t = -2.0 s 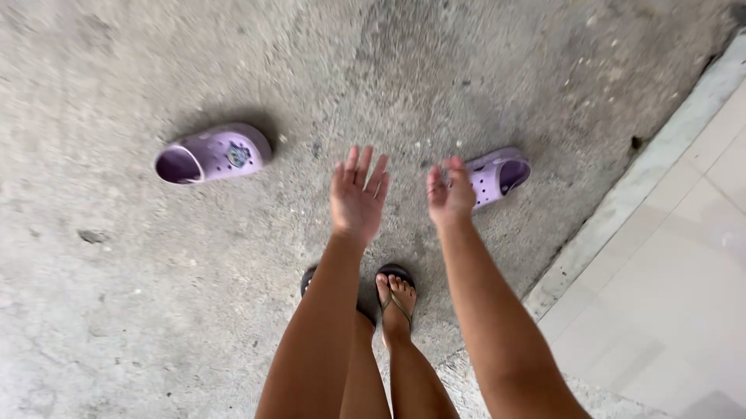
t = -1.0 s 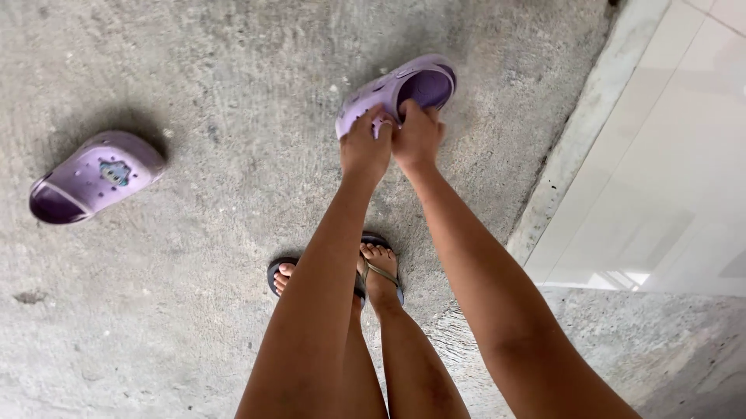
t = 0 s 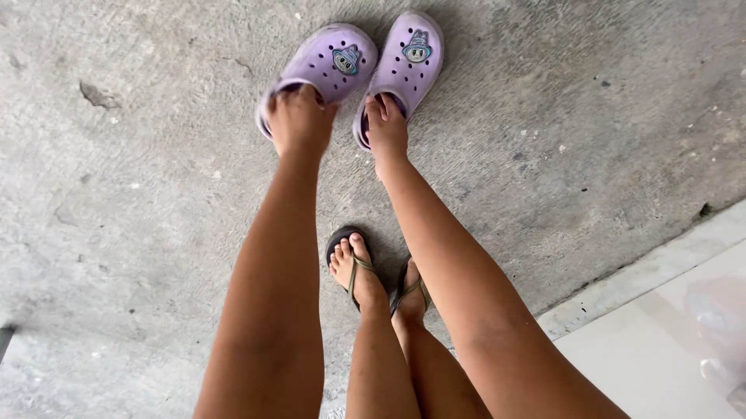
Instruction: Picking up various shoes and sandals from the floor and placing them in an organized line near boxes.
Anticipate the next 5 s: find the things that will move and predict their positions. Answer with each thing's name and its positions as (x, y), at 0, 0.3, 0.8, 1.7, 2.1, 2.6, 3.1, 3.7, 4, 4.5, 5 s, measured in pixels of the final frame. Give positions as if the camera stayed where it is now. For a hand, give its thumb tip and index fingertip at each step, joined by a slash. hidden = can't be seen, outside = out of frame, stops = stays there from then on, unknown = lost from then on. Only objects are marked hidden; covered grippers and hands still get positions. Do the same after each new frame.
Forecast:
lilac clog with cartoon charm: (402, 77) (425, 64) outside outside outside outside outside outside outside outside outside
lilac clog with cartoon charm: (318, 77) (347, 52) (687, 121) outside outside outside outside outside outside outside outside
left hand: (337, 107)/(314, 100) (372, 73)/(352, 63) (687, 202)/(676, 181) outside outside outside outside outside outside outside outside
right hand: (371, 95)/(375, 93) (403, 69)/(384, 75) (725, 193)/(721, 175) outside outside outside outside outside outside outside outside

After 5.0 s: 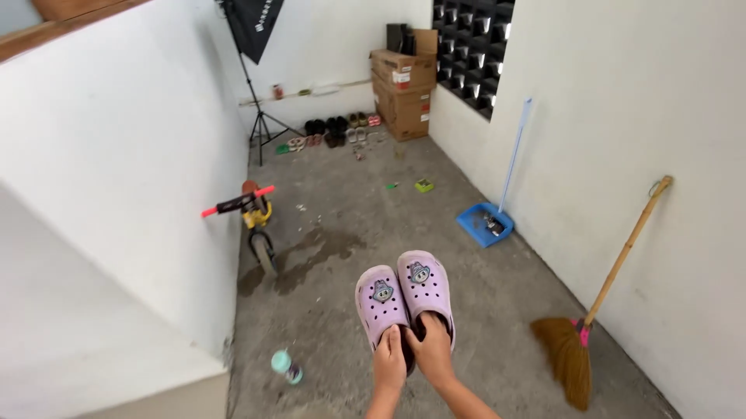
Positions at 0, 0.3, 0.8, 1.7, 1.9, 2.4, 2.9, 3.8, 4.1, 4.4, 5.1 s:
lilac clog with cartoon charm: (425, 296) (444, 213) (395, 153) (366, 98) (354, 84) (350, 75) (366, 79) (377, 119) (382, 129) (383, 129) (376, 120)
lilac clog with cartoon charm: (384, 310) (410, 220) (373, 158) (347, 91) (337, 79) (336, 74) (353, 74) (369, 133) (374, 143) (376, 140) (367, 118)
left hand: (395, 326)/(402, 327) (419, 228)/(423, 235) (384, 159)/(384, 163) (355, 92)/(354, 94) (344, 80)/(344, 84) (341, 70)/(341, 75) (357, 74)/(357, 77) (367, 132)/(370, 135) (373, 143)/(374, 144) (374, 139)/(377, 142) (366, 116)/(370, 119)
right hand: (408, 327)/(419, 314) (425, 228)/(433, 228) (386, 160)/(391, 159) (356, 101)/(361, 96) (345, 87)/(350, 85) (343, 75)/(347, 76) (359, 79)/(362, 80) (371, 121)/(374, 123) (377, 130)/(380, 133) (379, 130)/(382, 132) (376, 115)/(377, 116)

